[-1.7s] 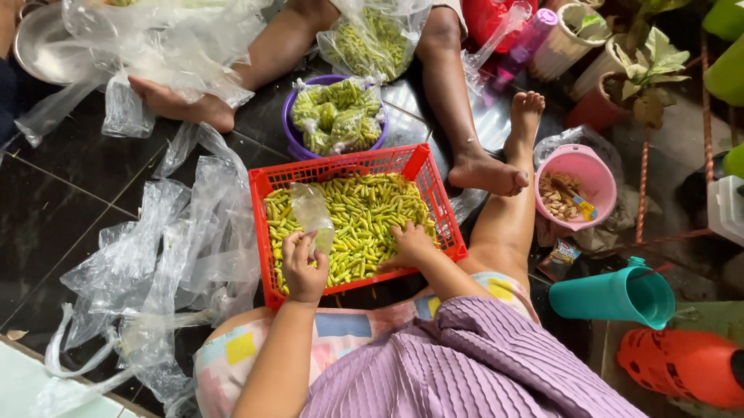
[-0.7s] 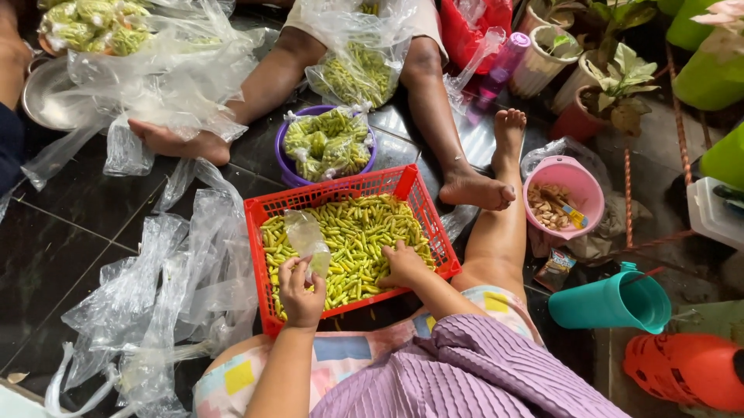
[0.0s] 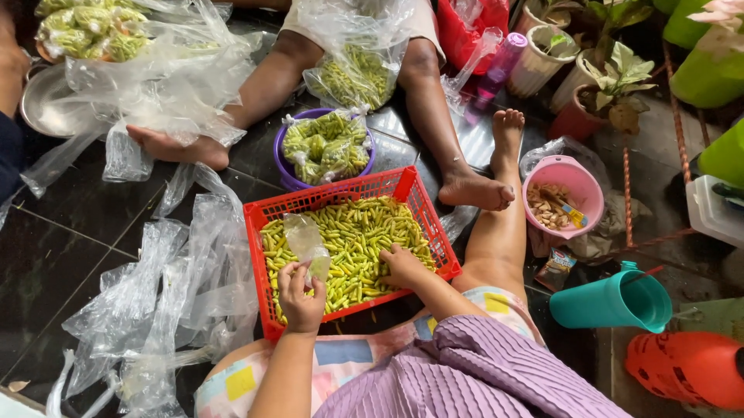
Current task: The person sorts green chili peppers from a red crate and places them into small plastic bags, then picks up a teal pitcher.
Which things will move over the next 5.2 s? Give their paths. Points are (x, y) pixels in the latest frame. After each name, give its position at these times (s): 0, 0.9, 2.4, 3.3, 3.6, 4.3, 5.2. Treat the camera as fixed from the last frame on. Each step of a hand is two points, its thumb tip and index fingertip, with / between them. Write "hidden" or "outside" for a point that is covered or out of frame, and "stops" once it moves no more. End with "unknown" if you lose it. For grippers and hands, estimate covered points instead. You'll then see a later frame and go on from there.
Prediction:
small clear plastic bag of chilies: (306, 243) (306, 250) (347, 221) (308, 229) (284, 254) (303, 257) (311, 258)
handful of green chilies: hidden (383, 248) (358, 206) hidden hidden hidden hidden
left hand: (312, 276)/(309, 263) (310, 273)/(297, 256) (352, 234)/(340, 213) (305, 244)/(295, 219) (287, 271)/(271, 243) (299, 271)/(289, 243) (307, 272)/(300, 243)
right hand: (382, 282)/(383, 262) (377, 258)/(375, 250) (373, 189)/(360, 188) (349, 207)/(339, 199) (351, 289)/(344, 243) (360, 289)/(359, 257) (362, 289)/(357, 266)

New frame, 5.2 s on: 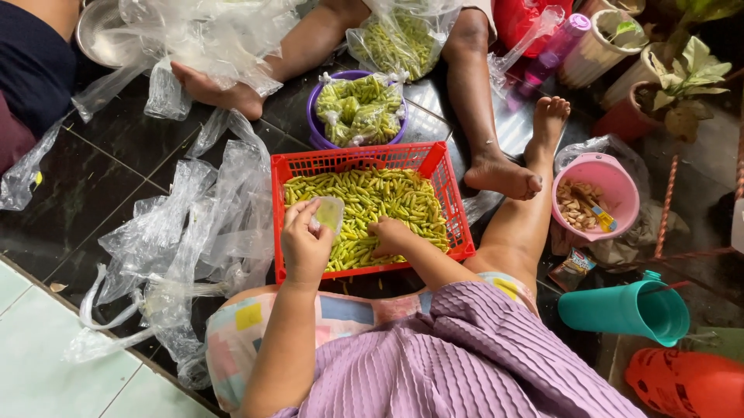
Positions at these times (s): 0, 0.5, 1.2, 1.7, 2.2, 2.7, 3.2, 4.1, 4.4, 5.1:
small clear plastic bag of chilies: (327, 217) (325, 217) (335, 210) (340, 205) (335, 204) (332, 203) (296, 209) (323, 212) (325, 213) (340, 208)
handful of green chilies: hidden (377, 243) (384, 184) (364, 172) (353, 172) hidden hidden hidden hidden hidden
handful of green chilies: hidden hidden hidden hidden hidden hidden hidden hidden (370, 235) (362, 178)
left hand: (321, 231)/(318, 202) (318, 231)/(316, 202) (329, 224)/(326, 194) (338, 217)/(332, 191) (331, 217)/(325, 190) (326, 218)/(320, 191) (290, 223)/(278, 191) (313, 222)/(307, 192) (316, 223)/(311, 194) (336, 221)/(329, 193)
right hand: (372, 258)/(370, 235) (373, 253)/(372, 233) (382, 177)/(379, 166) (356, 167)/(358, 160) (357, 167)/(351, 162) (365, 167)/(343, 168) (343, 268)/(335, 222) (363, 257)/(363, 235) (361, 240)/(361, 222) (371, 154)/(361, 154)

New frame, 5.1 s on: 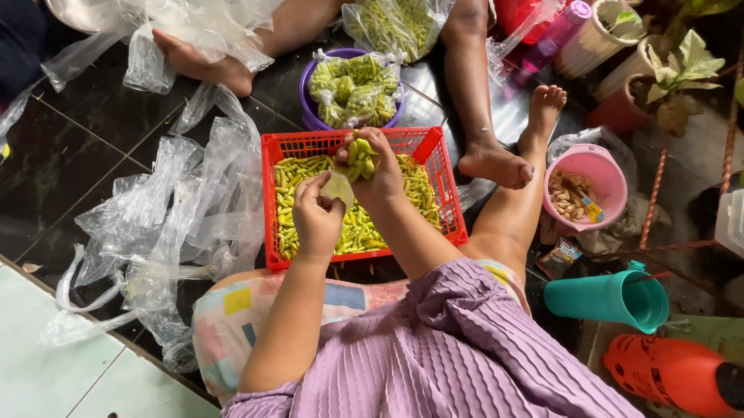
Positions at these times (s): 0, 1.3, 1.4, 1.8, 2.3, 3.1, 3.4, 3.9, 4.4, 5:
small clear plastic bag of chilies: (337, 190) (305, 191) (303, 192) (305, 194) (307, 193) (337, 198) (334, 203) (328, 196) (326, 199) (326, 191)
handful of green chilies: hidden hidden hidden hidden (368, 227) (354, 162) (336, 175) hidden hidden hidden
left hand: (332, 203)/(326, 174) (296, 199)/(287, 169) (295, 201)/(286, 170) (297, 203)/(287, 173) (299, 203)/(291, 172) (330, 202)/(327, 174) (327, 201)/(321, 177) (320, 201)/(315, 178) (314, 193)/(309, 184) (304, 177)/(300, 171)
right hand: (372, 135)/(361, 134) (340, 232)/(339, 195) (346, 253)/(338, 215) (358, 243)/(353, 216) (370, 233)/(365, 222) (346, 178)/(339, 166) (333, 185)/(324, 175) (324, 163)/(318, 147) (330, 177)/(327, 159) (341, 157)/(340, 149)

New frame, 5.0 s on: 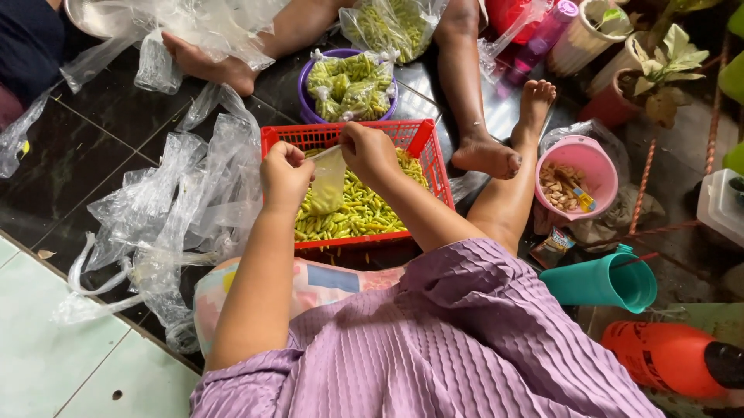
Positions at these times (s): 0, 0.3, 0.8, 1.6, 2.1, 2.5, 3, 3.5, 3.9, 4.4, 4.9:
small clear plastic bag of chilies: (327, 180) (327, 182) (325, 184) (333, 178) (353, 174) (352, 200) (387, 235) (372, 215) (356, 203) (369, 213) (344, 147)
left hand: (305, 167)/(302, 161) (298, 168)/(299, 161) (296, 166)/(307, 165) (331, 158)/(320, 134) (330, 184)/(304, 149) (387, 214)/(373, 179) (407, 261)/(394, 266) (383, 226)/(371, 244) (358, 215)/(348, 216) (382, 209)/(376, 214) (341, 140)/(338, 141)
right hand: (340, 148)/(340, 141) (347, 151)/(346, 145) (345, 168)/(350, 160) (325, 157)/(317, 148) (338, 145)/(331, 136) (330, 174)/(312, 175) (386, 137)/(375, 139) (357, 237)/(329, 220) (375, 202)/(373, 189) (409, 167)/(399, 158) (323, 185)/(317, 182)

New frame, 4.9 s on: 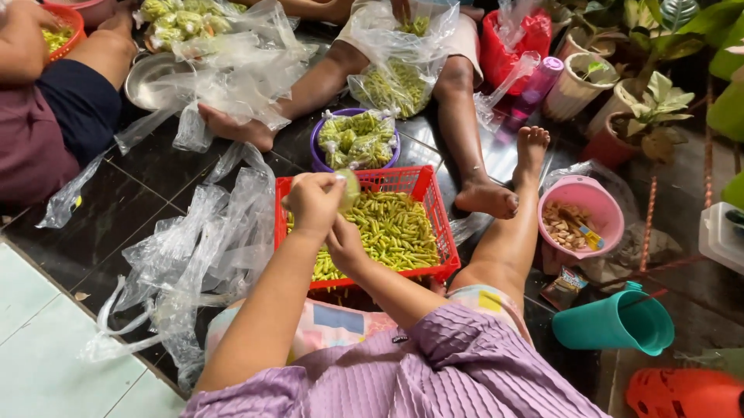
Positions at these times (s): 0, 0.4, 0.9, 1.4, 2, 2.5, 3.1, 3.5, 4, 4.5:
small clear plastic bag of chilies: (346, 190) (347, 205) (359, 231) (359, 241) (358, 269) (352, 239) (356, 243) (363, 229) (357, 238) (349, 249)
left hand: (343, 184)/(340, 185) (340, 199)/(339, 199) (341, 214)/(354, 211) (325, 228)/(355, 221) (325, 242)/(355, 242) (374, 263)/(362, 238) (379, 274)/(362, 240) (363, 254)/(354, 223) (358, 236)/(346, 241) (356, 244)/(347, 238)
right hand: (327, 225)/(323, 223) (354, 202)/(355, 209) (361, 210)/(368, 210) (359, 221)/(360, 217) (353, 236)/(355, 231) (352, 226)/(361, 222) (357, 232)/(370, 226) (363, 214)/(366, 215) (361, 222)/(363, 225) (361, 232)/(363, 237)

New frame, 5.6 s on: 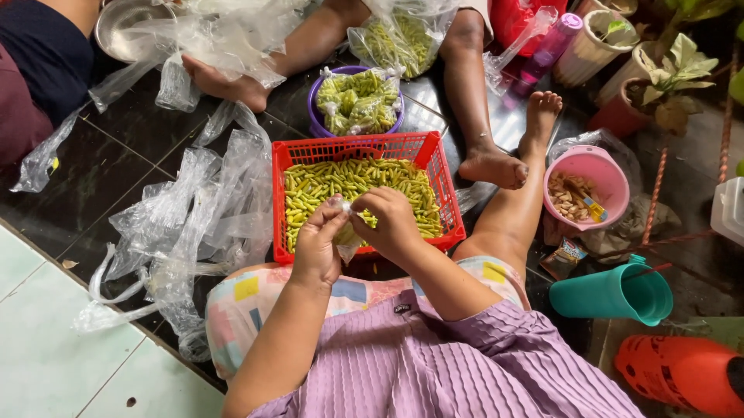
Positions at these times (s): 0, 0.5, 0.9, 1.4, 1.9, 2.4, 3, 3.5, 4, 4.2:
small clear plastic bag of chilies: (346, 233) (347, 228) (347, 235) (339, 252) (366, 113) (362, 107) stops
empty clear plastic bag: hidden hidden hidden hidden hidden hidden (166, 218) (166, 218) (181, 203) (248, 198)
left hand: (344, 213)/(341, 213) (366, 220)/(355, 203) (361, 226)/(359, 217) (352, 230)/(354, 223) (309, 203)/(309, 197) (296, 200)/(298, 197) (174, 217)/(172, 222) (203, 249)/(194, 244) (171, 230)/(180, 230) (219, 213)/(227, 222)
right hand: (351, 214)/(355, 212) (349, 212)/(353, 214) (346, 224)/(348, 225) (337, 221)/(337, 223) (354, 111)/(352, 110) (421, 220)/(419, 214) (436, 225)/(445, 197) (436, 225)/(445, 201) (435, 227)/(445, 204) (425, 218)/(431, 192)

